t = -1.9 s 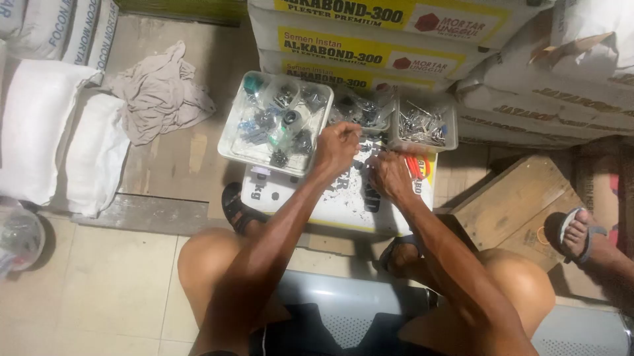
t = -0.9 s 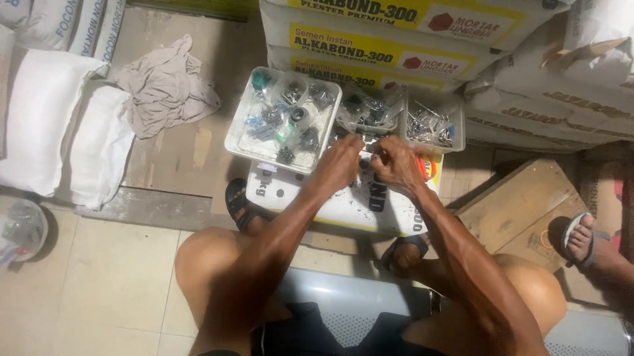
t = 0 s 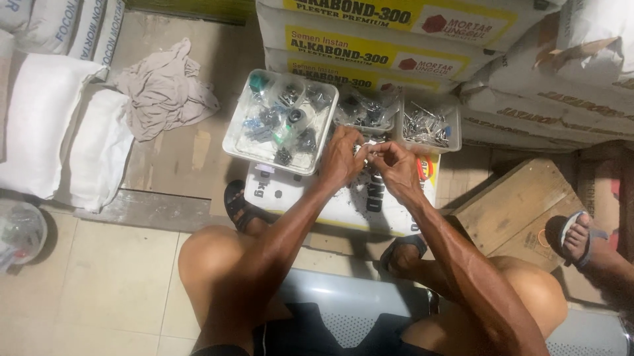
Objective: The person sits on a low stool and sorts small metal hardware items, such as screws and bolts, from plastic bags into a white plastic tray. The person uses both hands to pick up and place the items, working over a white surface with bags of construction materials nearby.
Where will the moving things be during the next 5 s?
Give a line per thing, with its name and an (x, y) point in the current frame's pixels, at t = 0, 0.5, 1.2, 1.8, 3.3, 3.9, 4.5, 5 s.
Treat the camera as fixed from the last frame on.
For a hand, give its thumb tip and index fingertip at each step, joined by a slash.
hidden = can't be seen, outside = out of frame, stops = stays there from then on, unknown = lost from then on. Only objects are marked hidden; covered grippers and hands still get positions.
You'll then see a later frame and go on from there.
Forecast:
small silver screw: hidden hidden hidden hidden (362, 157) (363, 151) (367, 144) (365, 151)
left hand: (364, 149)/(361, 147) (366, 151)/(363, 155) (349, 131)/(358, 127) (341, 132)/(345, 129) (354, 159)/(357, 162) (355, 152)/(358, 155) (366, 147)/(359, 139) (362, 150)/(361, 154)
right hand: (369, 159)/(370, 150) (370, 162)/(374, 153) (368, 173)/(370, 166) (362, 159)/(361, 156) (368, 163)/(366, 155) (366, 160)/(370, 149) (367, 154)/(371, 146) (366, 165)/(370, 159)

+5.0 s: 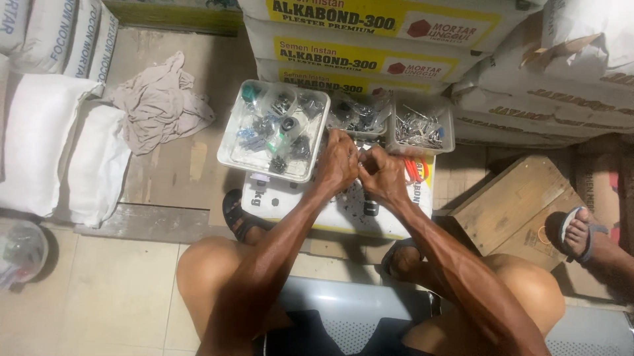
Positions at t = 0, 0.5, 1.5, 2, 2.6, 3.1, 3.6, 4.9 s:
left hand: (354, 155)/(354, 159) (350, 145)/(349, 148) (336, 153)/(340, 153) (350, 160)/(355, 154) (348, 163)/(347, 166) (355, 154)/(348, 158) (349, 164)/(351, 170) (353, 160)/(351, 156)
right hand: (359, 170)/(363, 164) (364, 162)/(369, 161) (343, 167)/(347, 166) (361, 165)/(362, 160) (356, 162)/(356, 155) (356, 158)/(361, 156) (360, 171)/(362, 169) (374, 169)/(376, 166)

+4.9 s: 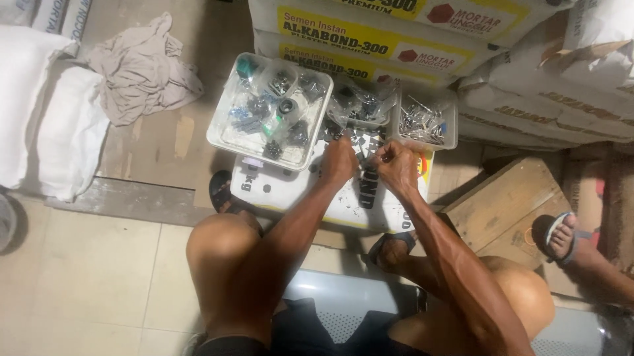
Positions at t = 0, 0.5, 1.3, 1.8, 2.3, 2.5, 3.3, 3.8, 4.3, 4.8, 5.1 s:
left hand: (352, 152)/(351, 147) (336, 170)/(333, 170) (336, 180)/(333, 182) (339, 172)/(336, 177) (358, 164)/(356, 170) (353, 164)/(355, 167) (356, 152)/(357, 154) (354, 152)/(359, 157) (354, 161)/(352, 166) (339, 169)/(338, 169) (342, 165)/(340, 168)
right hand: (373, 162)/(376, 160) (371, 162)/(369, 155) (346, 150)/(342, 141) (341, 155)/(344, 150) (374, 155)/(367, 146) (370, 156)/(366, 150) (364, 152)/(363, 147) (365, 158)/(365, 152) (376, 176)/(379, 174) (372, 170)/(373, 168) (367, 179)/(368, 177)

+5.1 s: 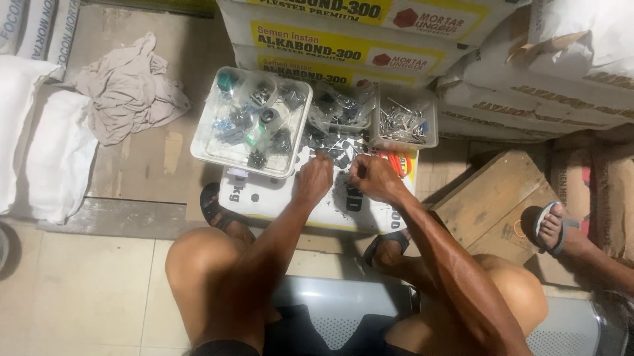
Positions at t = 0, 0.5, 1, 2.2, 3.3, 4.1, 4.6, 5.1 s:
left hand: (327, 169)/(326, 172) (330, 153)/(330, 149) (328, 154)/(330, 150) (322, 179)/(318, 167) (335, 170)/(337, 171) (344, 151)/(344, 152) (334, 153)/(340, 153) (341, 154)/(343, 154)
right hand: (352, 180)/(353, 178) (350, 157)/(345, 150) (343, 165)/(339, 160) (343, 160)/(338, 155) (364, 159)/(364, 157) (358, 164)/(355, 165) (350, 161)/(348, 164) (348, 155)/(344, 158)

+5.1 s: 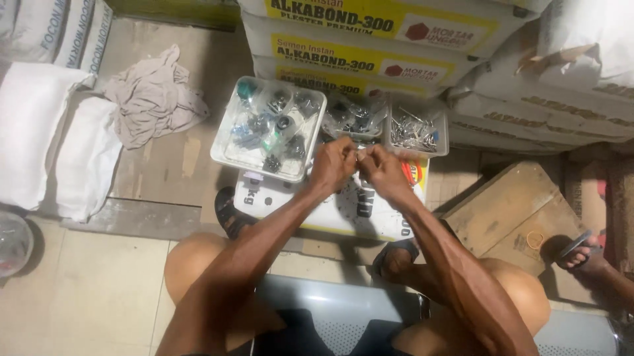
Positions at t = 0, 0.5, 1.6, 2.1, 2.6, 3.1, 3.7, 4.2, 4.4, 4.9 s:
bunch of small silver screws: (358, 152) (359, 142) (342, 124) (335, 129) (337, 133) (336, 133) (341, 140) (353, 148) (354, 147) (366, 149)
left hand: (354, 156)/(356, 157) (355, 140)/(359, 138) (350, 123)/(356, 124) (347, 129)/(352, 127) (346, 134)/(351, 135) (345, 133)/(350, 132) (350, 144)/(352, 139) (353, 141)/(356, 135) (356, 138)/(358, 133) (360, 147)/(367, 146)
right hand: (361, 157)/(357, 160) (363, 153)/(359, 136) (348, 190)/(351, 173) (337, 156)/(337, 155) (356, 156)/(355, 153) (343, 161)/(345, 160) (358, 144)/(355, 149) (371, 155)/(365, 163) (362, 165)/(359, 175) (365, 169)/(364, 180)

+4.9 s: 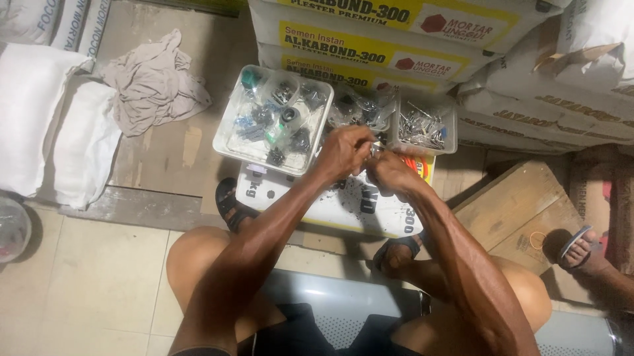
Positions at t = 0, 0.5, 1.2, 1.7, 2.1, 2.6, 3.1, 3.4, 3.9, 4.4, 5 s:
bunch of small silver screws: (373, 147) (374, 148) (347, 147) (340, 143) (343, 146) (352, 148) (354, 144) (350, 146) (343, 143) (348, 143) (357, 144)
left hand: (368, 145)/(375, 144) (367, 156)/(370, 158) (348, 159)/(349, 157) (346, 151)/(345, 153) (347, 153)/(346, 152) (355, 157)/(354, 158) (357, 147)/(361, 142) (346, 142)/(351, 139) (346, 146)/(349, 140) (346, 137)/(349, 132) (352, 145)/(360, 143)
right hand: (372, 168)/(371, 179) (370, 165)/(366, 168) (347, 159)/(347, 157) (363, 167)/(364, 164) (366, 176)/(364, 168) (361, 181)/(362, 180) (362, 144)/(361, 148) (364, 159)/(364, 155) (370, 177)/(372, 167) (366, 154)/(360, 149) (361, 148)/(360, 133)

